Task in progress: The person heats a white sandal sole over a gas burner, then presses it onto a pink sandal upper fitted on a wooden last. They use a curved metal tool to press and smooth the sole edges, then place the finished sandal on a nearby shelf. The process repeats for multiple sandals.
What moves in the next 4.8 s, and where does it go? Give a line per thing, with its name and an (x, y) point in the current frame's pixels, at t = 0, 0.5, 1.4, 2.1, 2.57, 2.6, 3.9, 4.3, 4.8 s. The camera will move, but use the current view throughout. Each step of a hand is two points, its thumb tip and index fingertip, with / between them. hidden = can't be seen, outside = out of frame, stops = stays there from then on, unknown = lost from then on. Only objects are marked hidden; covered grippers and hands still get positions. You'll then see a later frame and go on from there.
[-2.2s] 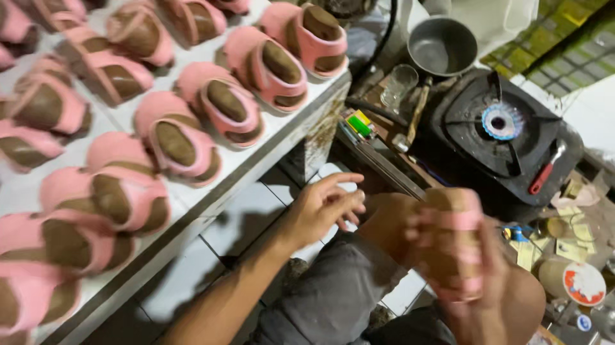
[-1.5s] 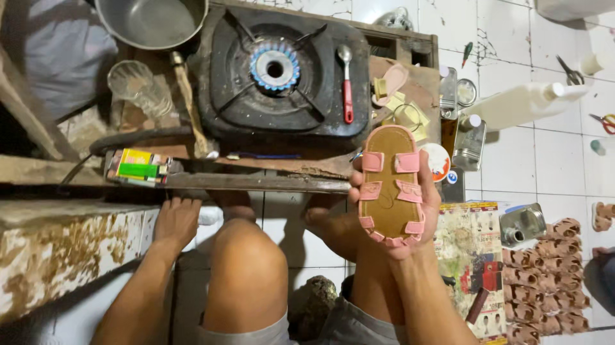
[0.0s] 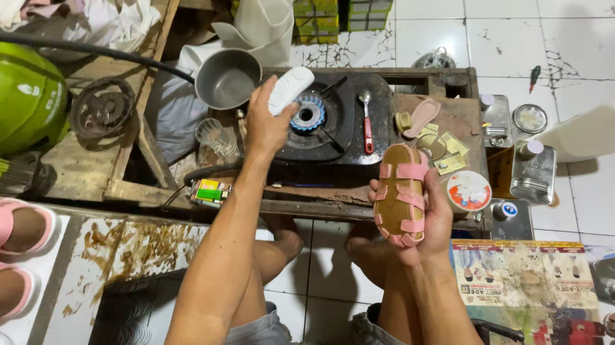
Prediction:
pink sandal upper on wooden last: (401, 196) (388, 195) (351, 117) (330, 113) (280, 89) (280, 90) (361, 326) outside outside
white sandal sole: (289, 90) (249, 75) (262, 99) (269, 193) (265, 189) (266, 188) (312, 315) (312, 306) (320, 305)
left hand: (299, 102)/(275, 69) (266, 75)/(236, 69) (261, 103)/(237, 79) (232, 178)/(269, 159) (227, 176)/(262, 156) (228, 175)/(263, 156) (279, 293)/(314, 252) (293, 324)/(316, 284) (301, 321)/(323, 286)
right hand: (436, 170)/(397, 158) (419, 165)/(386, 156) (352, 93)/(348, 93) (309, 102)/(331, 100) (264, 83)/(284, 80) (264, 85)/(288, 85) (346, 344)/(379, 288) outside/(366, 309) outside/(365, 309)

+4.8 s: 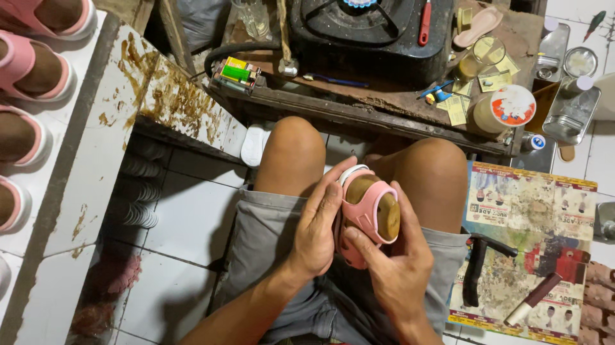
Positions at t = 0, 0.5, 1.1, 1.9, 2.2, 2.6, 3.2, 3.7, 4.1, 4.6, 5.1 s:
pink sandal upper on wooden last: (369, 218) (363, 242) (357, 256) (355, 259) (351, 261) (351, 264) (362, 261) (374, 270) (403, 301) (366, 328) (356, 323)
white sandal sole: (350, 176) (348, 200) (342, 215) (339, 218) (336, 222) (336, 224) (339, 228) (348, 240) (395, 259) (367, 282) (358, 279)
left hand: (332, 183)/(354, 161) (323, 211)/(352, 188) (315, 227)/(345, 201) (309, 234)/(341, 205) (306, 239)/(339, 211) (306, 242)/(337, 214) (316, 242)/(344, 215) (316, 232)/(328, 192) (349, 309)/(380, 255) (333, 285)/(364, 285) (326, 283)/(351, 289)
right hand: (349, 233)/(393, 188) (332, 264)/(389, 221) (321, 277)/(384, 236) (321, 281)/(379, 239) (319, 285)/(376, 244) (319, 286)/(377, 242) (337, 292)/(383, 240) (347, 293)/(386, 241) (414, 311)/(454, 270) (373, 337)/(399, 292) (358, 321)/(384, 286)

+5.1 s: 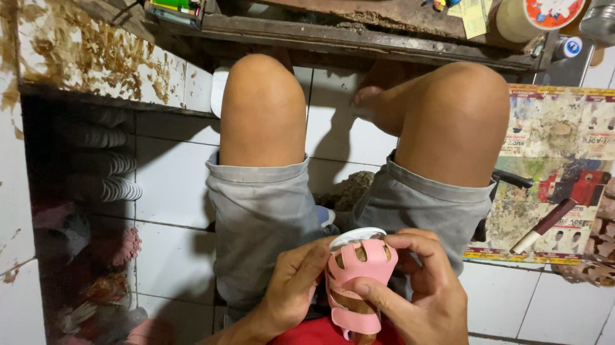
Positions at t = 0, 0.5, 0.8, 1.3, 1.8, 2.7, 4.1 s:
pink sandal upper on wooden last: (359, 285) (358, 285) (356, 262) (381, 85) (404, 69) (351, 200) (362, 231)
white sandal sole: (357, 237) (351, 244) (364, 212) (382, 139) (394, 96) (385, 181) (397, 214)
left hand: (322, 246)/(351, 246) (340, 281)/(349, 249) (343, 258)/(344, 202) (394, 148)/(372, 58) (414, 118)/(416, 28) (321, 161)/(350, 128) (370, 247)/(369, 181)
right hand: (361, 283)/(388, 242) (356, 286)/(393, 236) (382, 299)/(352, 227) (367, 200)/(422, 140) (423, 109)/(444, 73) (353, 260)/(375, 190) (419, 239)/(414, 202)

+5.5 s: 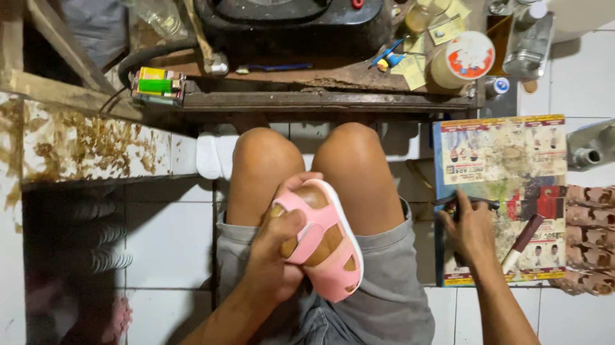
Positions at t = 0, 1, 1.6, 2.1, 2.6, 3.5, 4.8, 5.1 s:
pink sandal upper on wooden last: (319, 241) (331, 241) (326, 240) (326, 239) (331, 240) (361, 278) (336, 251) (333, 251)
white sandal sole: (346, 230) (356, 227) (353, 229) (353, 222) (343, 206) (373, 259) (365, 234) (360, 240)
curved metal cobbler's hammer: (468, 203) (444, 222) (448, 253) (457, 276) (477, 289) (448, 210) (465, 292) (458, 285)
left hand: (295, 218)/(314, 178) (334, 238)/(347, 202) (308, 216)/(332, 188) (296, 206)/(317, 182) (273, 214)/(299, 211) (368, 309)/(356, 264) (338, 229)/(348, 215) (329, 215)/(345, 213)
right hand: (442, 208)/(458, 182) (396, 245)/(377, 230) (403, 271)/(380, 258) (423, 288)/(386, 267) (442, 280)/(410, 247) (425, 258)/(393, 250) (406, 300)/(386, 277) (420, 302)/(393, 285)

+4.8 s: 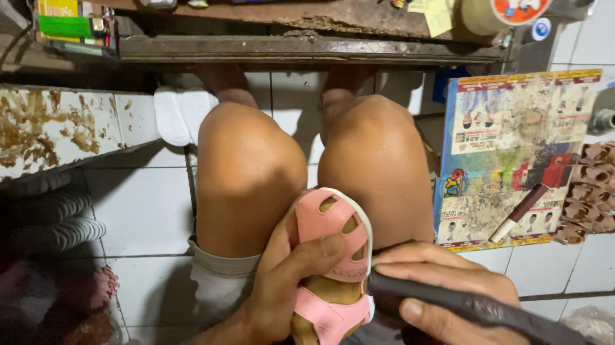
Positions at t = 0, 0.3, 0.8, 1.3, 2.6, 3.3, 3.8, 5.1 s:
pink sandal upper on wooden last: (332, 266) (328, 266) (326, 258) (326, 253) (341, 247) (358, 248) (359, 254) (278, 243)
white sandal sole: (368, 244) (362, 252) (362, 230) (360, 214) (356, 203) (373, 215) (373, 225) (333, 223)
curved metal cobbler's hammer: (482, 310) (471, 294) (462, 325) (467, 286) (504, 243) (518, 255) (523, 234) (518, 242)
left hand: (335, 244)/(346, 212) (324, 224)/(342, 211) (334, 234)/(337, 204) (333, 232)/(334, 204) (360, 267)/(349, 222) (386, 288)/(361, 233) (383, 294)/(371, 238) (308, 295)/(299, 181)
right hand: (410, 307)/(386, 275) (425, 308)/(392, 280) (392, 304)/(380, 272) (400, 287)/(381, 260) (433, 260)/(403, 228) (455, 271)/(412, 240) (448, 263)/(409, 242) (483, 241)/(430, 221)

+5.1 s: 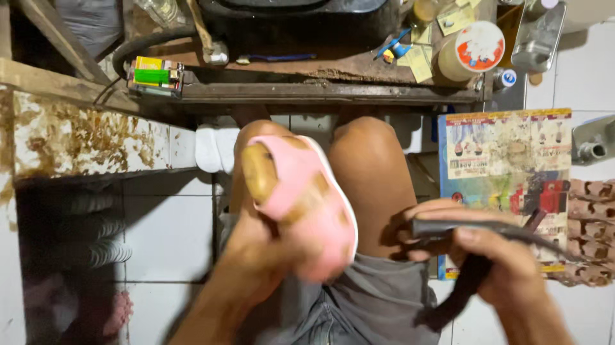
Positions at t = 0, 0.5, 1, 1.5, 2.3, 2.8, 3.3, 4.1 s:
pink sandal upper on wooden last: (301, 206) (322, 192) (323, 191) (315, 187) (323, 195) (334, 200) (322, 227) (325, 223)
white sandal sole: (340, 192) (351, 170) (352, 164) (344, 162) (354, 176) (365, 178) (348, 208) (351, 200)
curved metal cobbler's hammer: (495, 230) (457, 262) (450, 273) (451, 261) (463, 243) (467, 229) (457, 270) (442, 219)
left hand: (322, 235)/(316, 168) (328, 168)/(299, 144) (330, 166)/(298, 141) (326, 167)/(291, 135) (355, 204)/(308, 150) (368, 224)/(327, 157) (307, 204)/(314, 173) (323, 211)/(337, 176)
right hand: (466, 230)/(423, 220) (419, 245)/(400, 211) (413, 254)/(400, 222) (416, 251)/(393, 222) (409, 244)/(387, 226) (409, 245)/(389, 233) (405, 272)/(388, 250) (387, 232)/(366, 217)

